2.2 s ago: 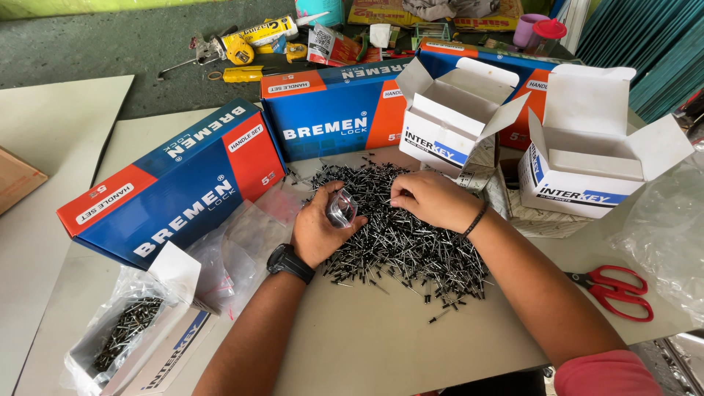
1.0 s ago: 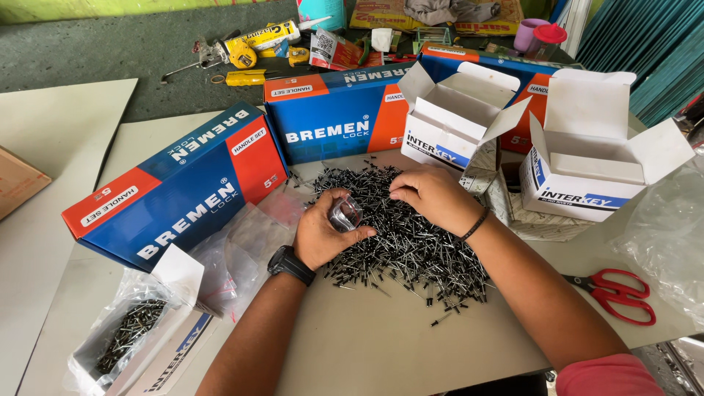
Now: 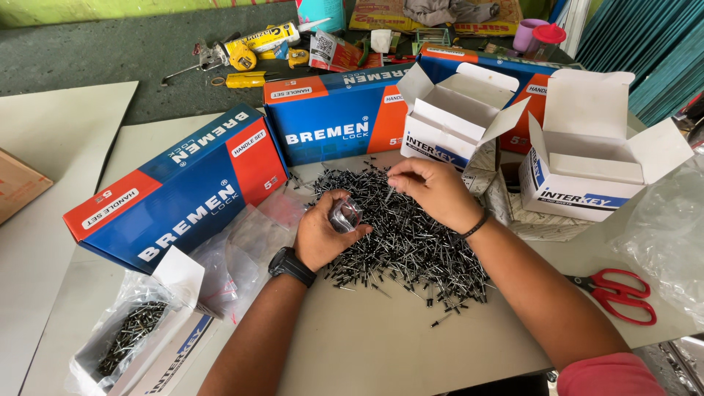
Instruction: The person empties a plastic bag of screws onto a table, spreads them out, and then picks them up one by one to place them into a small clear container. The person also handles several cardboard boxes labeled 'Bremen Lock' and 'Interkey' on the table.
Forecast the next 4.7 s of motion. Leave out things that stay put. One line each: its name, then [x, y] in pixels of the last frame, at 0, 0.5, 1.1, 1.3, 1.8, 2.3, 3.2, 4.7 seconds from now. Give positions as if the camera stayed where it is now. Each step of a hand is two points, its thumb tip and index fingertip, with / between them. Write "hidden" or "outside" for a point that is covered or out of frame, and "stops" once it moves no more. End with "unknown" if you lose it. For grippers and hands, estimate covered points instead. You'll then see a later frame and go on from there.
right hand: [391, 179]/[389, 174] [384, 209]/[378, 201] [396, 196]/[391, 197] [388, 191]/[380, 189] [385, 214]/[375, 204] [392, 200]/[388, 199] [393, 204]/[393, 206] [396, 209]/[397, 212]

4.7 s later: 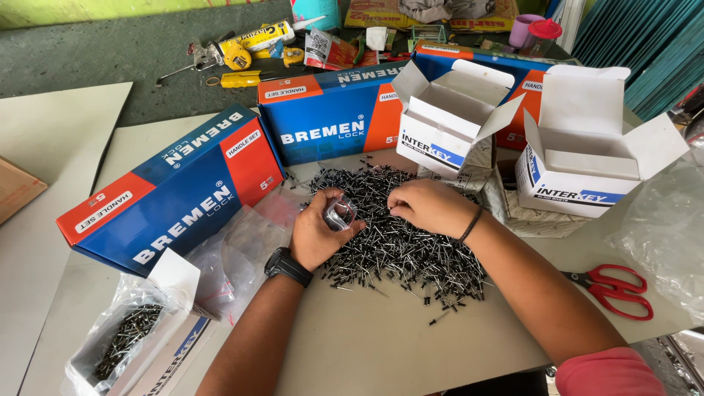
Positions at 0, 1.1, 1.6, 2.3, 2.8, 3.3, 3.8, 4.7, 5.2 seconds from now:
left hand: [365, 225]/[342, 195] [350, 208]/[333, 192] [360, 222]/[335, 196] [370, 223]/[347, 200] [360, 216]/[336, 194] stops
right hand: [391, 207]/[393, 211] [393, 219]/[396, 219] [390, 215]/[392, 217] [373, 184]/[372, 178] [381, 231]/[381, 222] [388, 202]/[386, 206] [381, 175]/[375, 153] [381, 211]/[378, 211] [407, 153]/[401, 144]

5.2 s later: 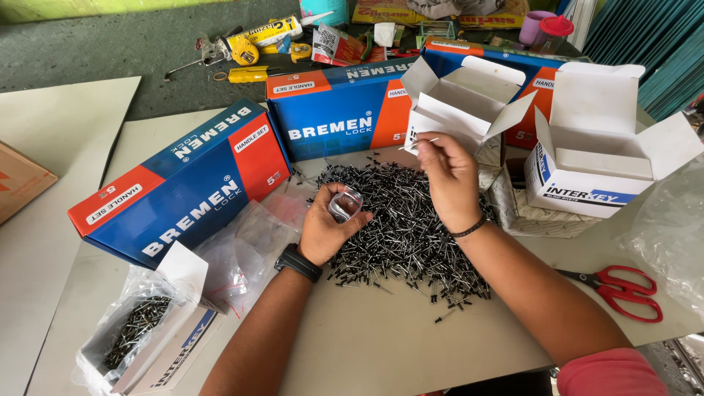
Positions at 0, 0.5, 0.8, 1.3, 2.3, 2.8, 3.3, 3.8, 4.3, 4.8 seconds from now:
right hand: [416, 150]/[410, 141] [392, 221]/[391, 209] [392, 203]/[389, 204] [393, 205]/[387, 202] [388, 216]/[383, 207] [389, 208]/[392, 211] [369, 200]/[357, 193] [394, 229]/[394, 220] [395, 205]/[391, 206] [382, 183]/[375, 175]

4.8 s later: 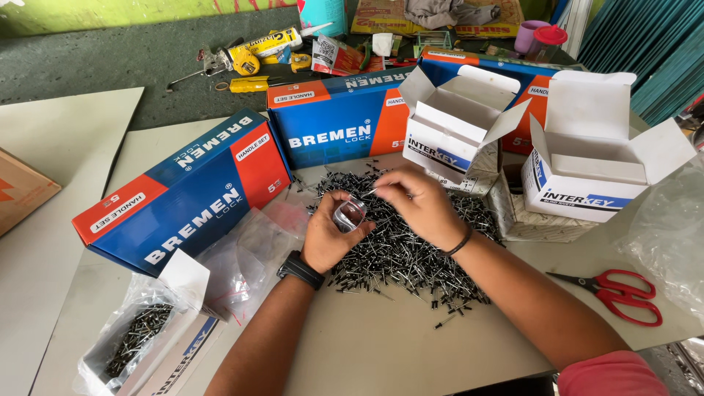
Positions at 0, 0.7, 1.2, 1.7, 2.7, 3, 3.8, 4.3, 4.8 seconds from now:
right hand: [380, 187]/[373, 181] [386, 220]/[384, 219] [388, 227]/[389, 223] [388, 175]/[385, 161] [399, 209]/[402, 211] [395, 201]/[393, 197] [390, 232]/[391, 221] [398, 222]/[399, 220] [395, 204]/[391, 207]

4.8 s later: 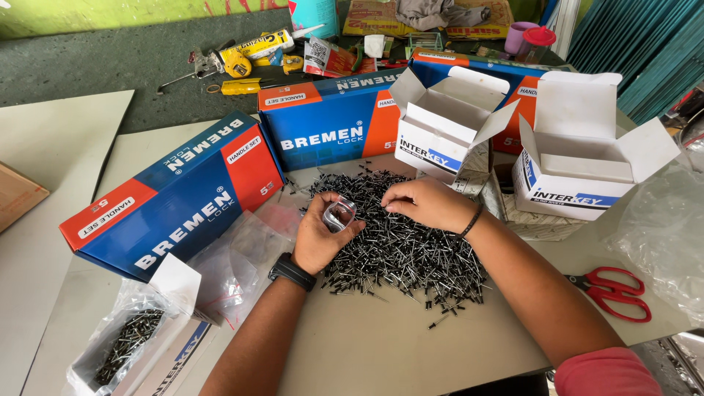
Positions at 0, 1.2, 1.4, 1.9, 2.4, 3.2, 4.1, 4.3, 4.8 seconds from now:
right hand: [388, 204]/[384, 207] [386, 221]/[388, 224] [390, 222]/[390, 225] [384, 197]/[379, 193] [365, 190]/[360, 184] [383, 224]/[386, 225] [364, 192]/[364, 184] [358, 208]/[349, 200] [376, 233]/[377, 231]

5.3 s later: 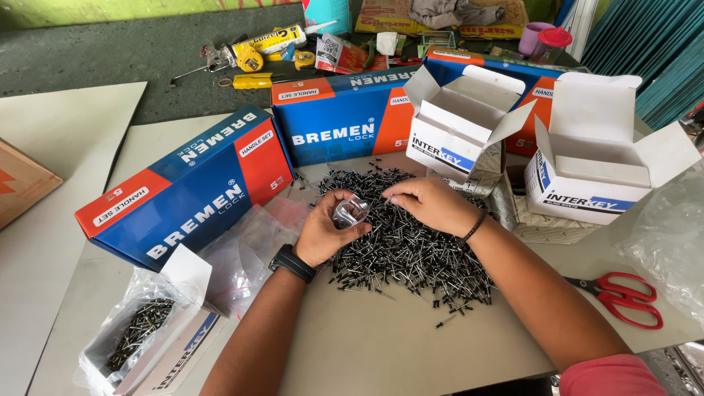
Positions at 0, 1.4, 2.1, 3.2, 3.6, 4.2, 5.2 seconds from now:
right hand: [393, 193]/[387, 192] [388, 205]/[384, 207] [370, 205]/[360, 198] [408, 216]/[406, 217] [369, 208]/[356, 193] [387, 233]/[389, 233] [378, 192]/[369, 186]

